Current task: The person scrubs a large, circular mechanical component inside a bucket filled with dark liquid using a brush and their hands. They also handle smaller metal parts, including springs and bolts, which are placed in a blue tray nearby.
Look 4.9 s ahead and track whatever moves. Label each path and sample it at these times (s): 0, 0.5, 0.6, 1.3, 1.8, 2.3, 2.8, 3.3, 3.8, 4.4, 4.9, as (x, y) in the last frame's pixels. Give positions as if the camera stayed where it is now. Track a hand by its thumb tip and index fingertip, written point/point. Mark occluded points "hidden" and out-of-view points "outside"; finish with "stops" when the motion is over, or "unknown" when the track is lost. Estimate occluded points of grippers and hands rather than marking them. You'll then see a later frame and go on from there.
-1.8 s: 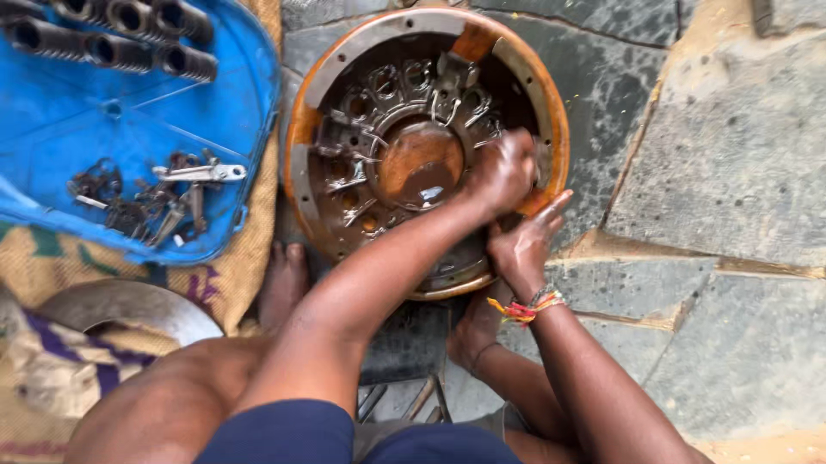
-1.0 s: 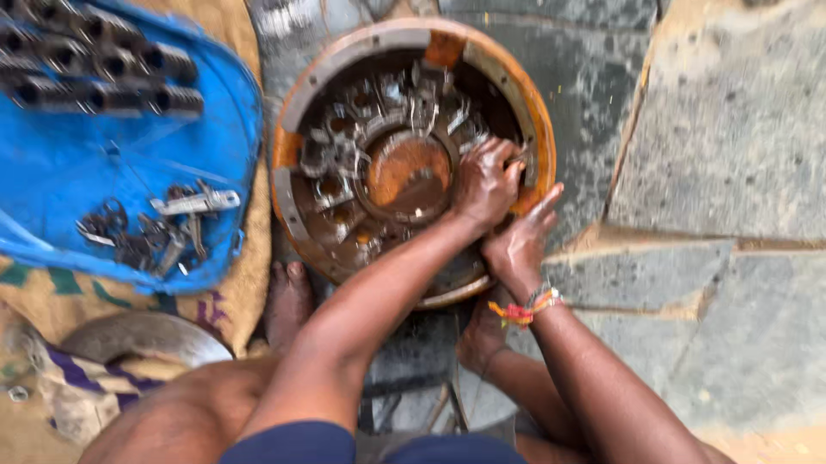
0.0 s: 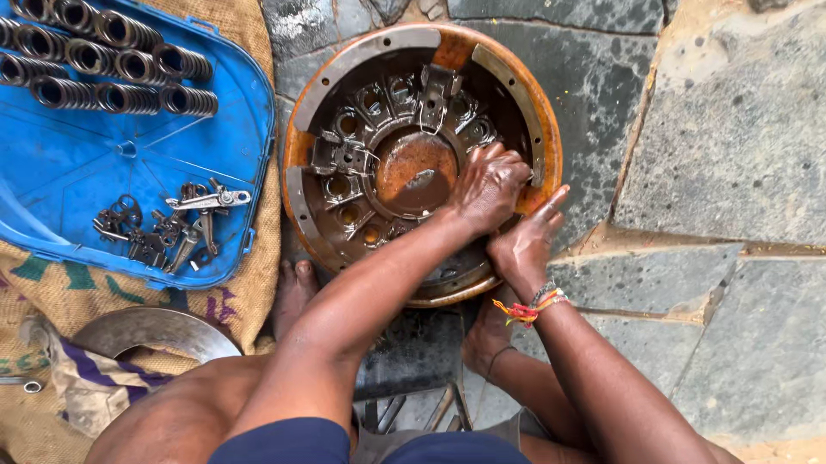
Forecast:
small dark scrubbing pad: hidden hidden hidden (414, 188) (430, 108) (442, 75) hidden hidden hidden (422, 125) hidden
left hand: (508, 185)/(518, 183) (474, 135)/(491, 124) (476, 141)/(489, 131) (403, 186)/(411, 183) (420, 129)/(417, 117) (450, 157)/(438, 95) (426, 142)/(447, 88) (412, 144)/(431, 104) (421, 145)/(429, 85) (401, 101)/(411, 97) (430, 151)/(422, 81)
right hand: (496, 231)/(574, 191) (487, 222)/(575, 191) (482, 223)/(571, 187) (477, 221)/(564, 194) (484, 224)/(571, 195) (482, 220)/(565, 188) (479, 220)/(561, 187) (478, 225)/(557, 189) (479, 219)/(559, 185) (481, 219)/(559, 181) (477, 219)/(553, 179)

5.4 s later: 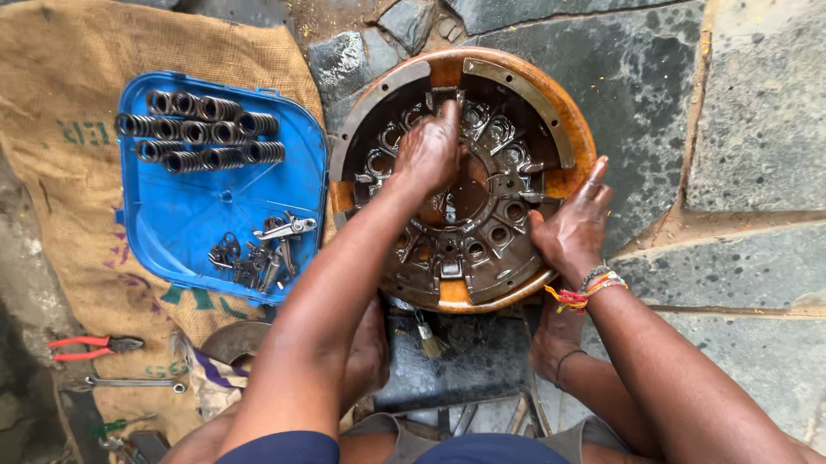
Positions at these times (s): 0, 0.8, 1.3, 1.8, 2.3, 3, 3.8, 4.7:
small dark scrubbing pad: hidden (478, 133) (481, 112) (477, 119) (485, 117) (487, 129) (500, 128) (503, 125)
left hand: (446, 132)/(448, 114) (486, 158)/(478, 105) (483, 132)/(494, 114) (493, 154)/(479, 108) (495, 137)/(476, 114) (483, 156)/(493, 133) (499, 157)/(507, 145) (496, 153)/(508, 139)

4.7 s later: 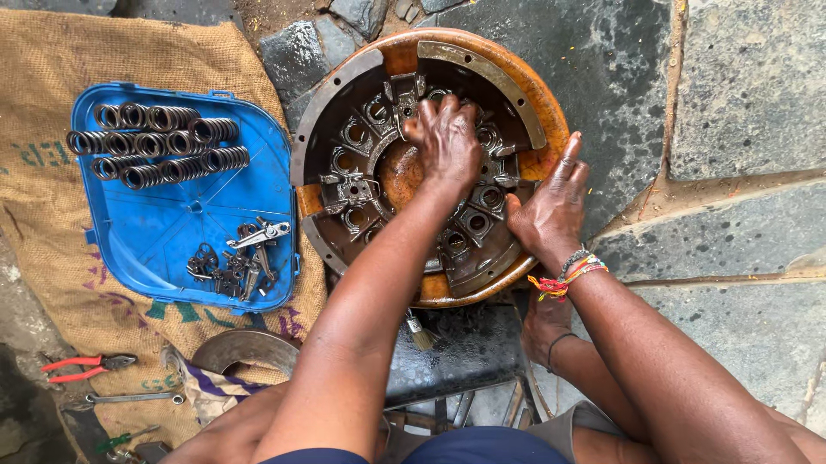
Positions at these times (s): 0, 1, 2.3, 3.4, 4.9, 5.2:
small dark scrubbing pad: (467, 108) (471, 118) (413, 161) hidden hidden (398, 145)
left hand: (463, 138)/(474, 122) (452, 149)/(479, 133) (311, 353)/(312, 279) (22, 384)/(67, 306) (333, 212)/(323, 209) (324, 204)/(318, 202)
right hand: (510, 198)/(588, 135) (519, 199)/(596, 137) (416, 194)/(407, 180) (368, 136)/(358, 127) (370, 143)/(347, 129) (410, 136)/(392, 139)

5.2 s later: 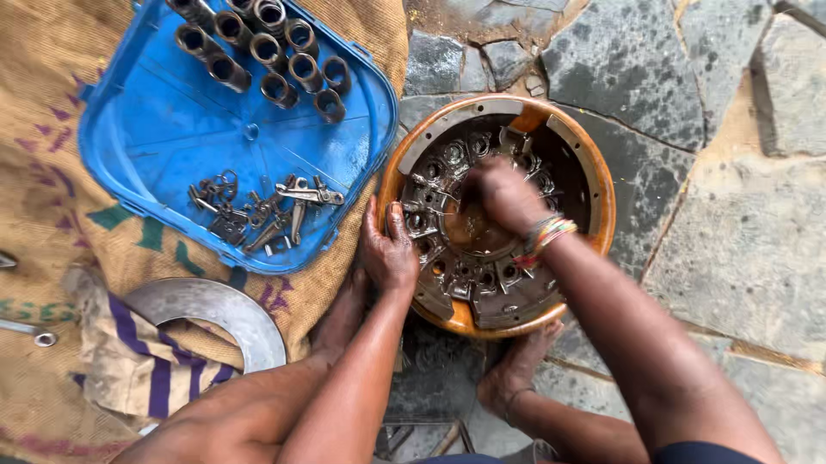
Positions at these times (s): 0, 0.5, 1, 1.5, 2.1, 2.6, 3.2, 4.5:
small dark scrubbing pad: (470, 188) (470, 156) (475, 155) (485, 166) (515, 165) (450, 183) (482, 208) (412, 185)
right hand: (486, 188)/(467, 181) (486, 162)/(471, 151) (492, 161)/(487, 151) (485, 178)/(488, 160) (525, 178)/(513, 165) (456, 185)/(452, 177) (486, 203)/(494, 194) (427, 192)/(422, 181)

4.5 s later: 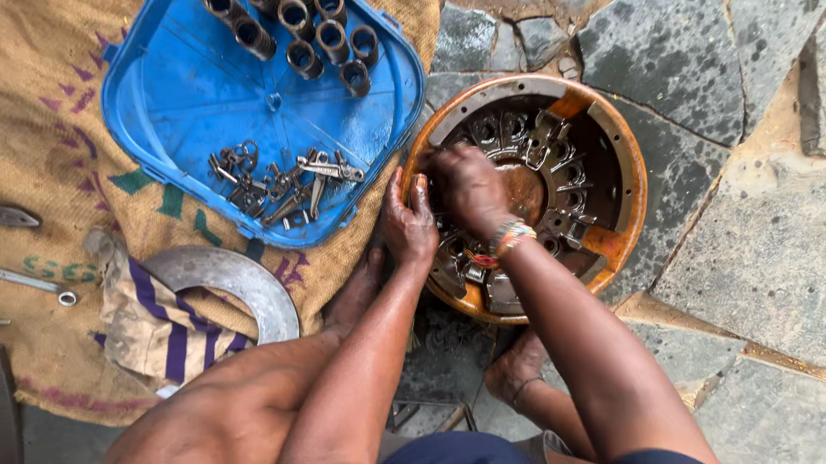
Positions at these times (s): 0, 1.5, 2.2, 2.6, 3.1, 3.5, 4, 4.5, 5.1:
small dark scrubbing pad: (431, 162) (459, 158) (443, 175) (452, 182) (463, 190) (464, 177) (434, 181) (451, 180) (525, 206)
right hand: (447, 171)/(442, 159) (453, 168)/(461, 153) (458, 214)/(439, 170) (457, 208)/(437, 170) (470, 193)/(461, 186) (466, 180)/(459, 168) (436, 203)/(443, 185) (469, 186)/(462, 185) (541, 209)/(541, 191)

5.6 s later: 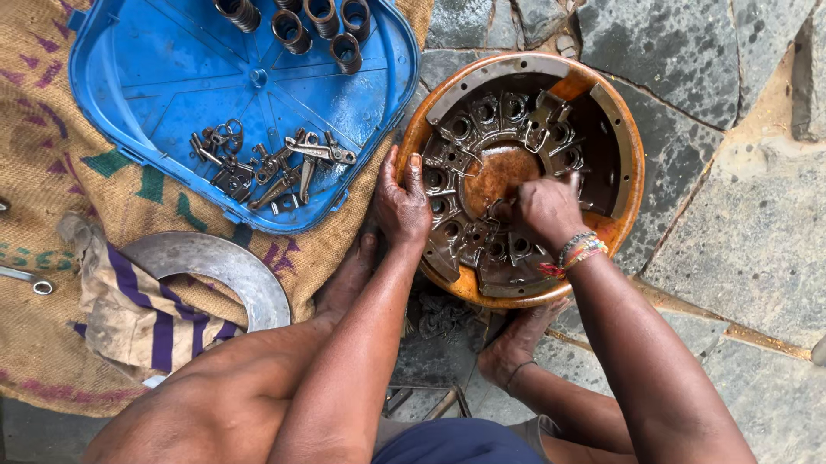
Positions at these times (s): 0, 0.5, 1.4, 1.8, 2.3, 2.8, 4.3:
small dark scrubbing pad: (506, 209) (416, 171) (420, 164) (421, 175) (421, 172) (431, 183) (441, 195)
left hand: (415, 157)/(392, 144) (394, 157)/(398, 141) (402, 163)/(400, 146) (394, 169)/(397, 151) (395, 169)/(396, 151) (395, 171)/(398, 156) (399, 165)/(400, 149)
right hand: (515, 199)/(520, 204) (432, 183)/(430, 165) (428, 179)/(430, 175) (426, 192)/(426, 188) (435, 185)/(434, 185) (450, 193)/(446, 204) (455, 214)/(447, 200)

